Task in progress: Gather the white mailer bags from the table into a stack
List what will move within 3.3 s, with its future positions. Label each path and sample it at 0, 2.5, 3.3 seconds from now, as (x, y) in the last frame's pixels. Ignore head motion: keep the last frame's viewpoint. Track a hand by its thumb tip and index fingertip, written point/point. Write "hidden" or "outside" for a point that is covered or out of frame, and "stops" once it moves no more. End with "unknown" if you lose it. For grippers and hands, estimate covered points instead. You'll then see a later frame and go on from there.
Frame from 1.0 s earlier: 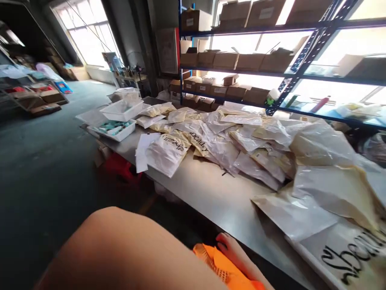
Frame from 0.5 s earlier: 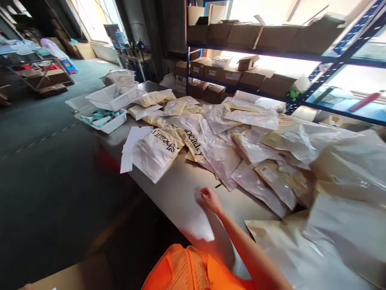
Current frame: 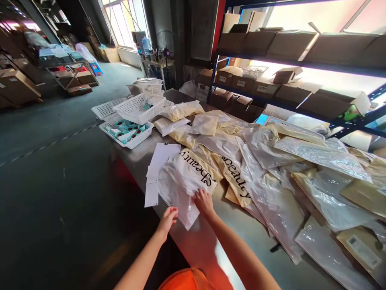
stack of white and cream mailer bags: (186, 182) hidden (248, 244)
glossy white mailer bag: (274, 205) hidden (231, 234)

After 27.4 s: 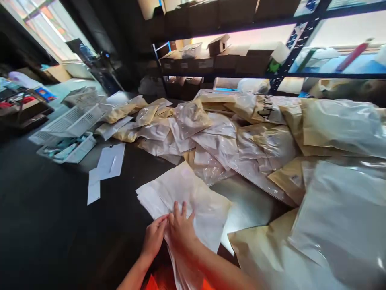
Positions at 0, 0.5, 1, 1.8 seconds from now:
left hand: (165, 218)/(169, 216) (158, 224)/(164, 226) (160, 226)/(165, 227) (163, 224)/(167, 228)
right hand: (171, 221)/(170, 213) (165, 239)/(160, 226) (171, 236)/(165, 235) (177, 226)/(171, 221)

